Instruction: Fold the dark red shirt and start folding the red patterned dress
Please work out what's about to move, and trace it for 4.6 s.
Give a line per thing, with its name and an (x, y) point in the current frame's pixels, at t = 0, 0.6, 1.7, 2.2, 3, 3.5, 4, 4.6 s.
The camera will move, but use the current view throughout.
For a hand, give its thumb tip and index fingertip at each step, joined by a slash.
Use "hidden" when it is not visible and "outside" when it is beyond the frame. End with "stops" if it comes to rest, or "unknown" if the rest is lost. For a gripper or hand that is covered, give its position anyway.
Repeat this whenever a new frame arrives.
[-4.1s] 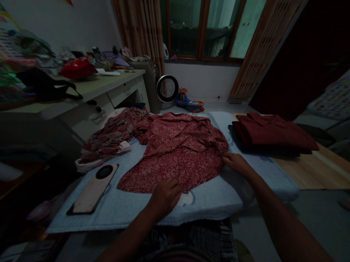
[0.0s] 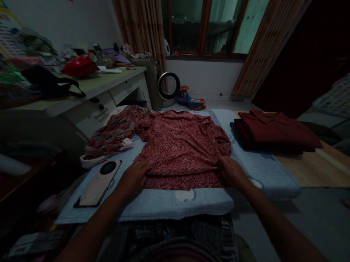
left hand: (143, 176)/(152, 170) (137, 179)/(144, 177) (152, 171)/(158, 161) (160, 152)/(160, 152) (149, 131)/(148, 131) unknown
right hand: (225, 169)/(218, 166) (228, 182)/(225, 186) (228, 137)/(225, 137) (226, 122)/(231, 110) (213, 130)/(216, 130) (211, 134)/(210, 133) (204, 138)/(205, 137) (213, 137)/(214, 136)

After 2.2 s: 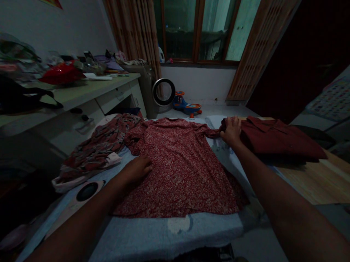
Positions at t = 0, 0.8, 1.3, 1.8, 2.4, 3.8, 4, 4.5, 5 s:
left hand: (151, 167)/(152, 167) (140, 142)/(139, 142) unknown
right hand: (223, 131)/(228, 118) (210, 140)/(213, 139) (207, 144)/(207, 142) (200, 149)/(201, 147) (210, 148)/(211, 145) (211, 148)/(215, 149) (212, 148)/(214, 150) (218, 147)/(219, 148) (219, 146)/(218, 145)

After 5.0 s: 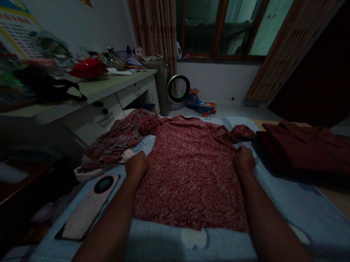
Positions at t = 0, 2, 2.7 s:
left hand: (145, 156)/(144, 159) (147, 154)/(147, 157) (152, 154)/(149, 152)
right hand: (240, 152)/(238, 150) (233, 133)/(232, 132) (222, 144)/(223, 142)

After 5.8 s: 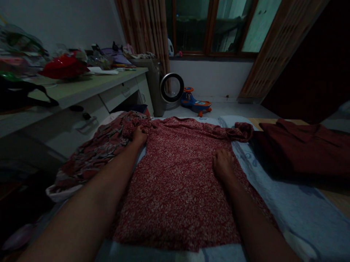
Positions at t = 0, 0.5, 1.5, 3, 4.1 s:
right hand: (216, 156)/(216, 157) (217, 158)/(217, 157) (213, 158)/(211, 158) (251, 186)/(245, 182) (266, 204)/(261, 195)

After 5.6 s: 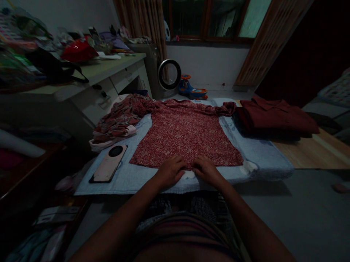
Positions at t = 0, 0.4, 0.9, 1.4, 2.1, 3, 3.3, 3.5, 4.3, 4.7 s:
left hand: (184, 171)/(187, 168) (185, 170)/(188, 170) (185, 170)/(189, 169) (183, 171)/(189, 169) (184, 170)/(188, 170) (182, 168)/(186, 161) (180, 167)/(183, 165) (162, 165)/(167, 162) (141, 160)/(141, 156) (138, 161)/(142, 157)
right hand: (195, 169)/(192, 168) (199, 168)/(196, 166) (204, 166)/(201, 165) (231, 160)/(226, 157) (243, 162)/(239, 163) (191, 165)/(190, 166) (187, 165)/(187, 165) stops

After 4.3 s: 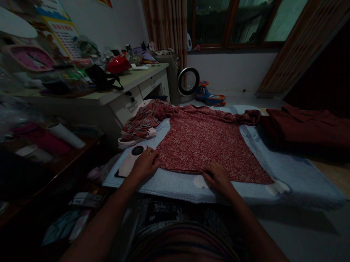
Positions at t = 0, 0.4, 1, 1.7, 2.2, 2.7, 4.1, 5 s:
left hand: (158, 162)/(159, 158) (156, 162)/(160, 159) (148, 162)/(155, 159) (164, 144)/(162, 144) (165, 143)/(168, 140) (161, 148)/(166, 145) (193, 175)/(197, 173) (199, 188)/(199, 189)
right hand: (204, 173)/(204, 174) (204, 173)/(204, 174) (204, 174)/(203, 175) (203, 175)/(202, 175) (203, 175)/(202, 175) (202, 177)/(200, 177) (251, 177)/(243, 175) (262, 184)/(255, 183)

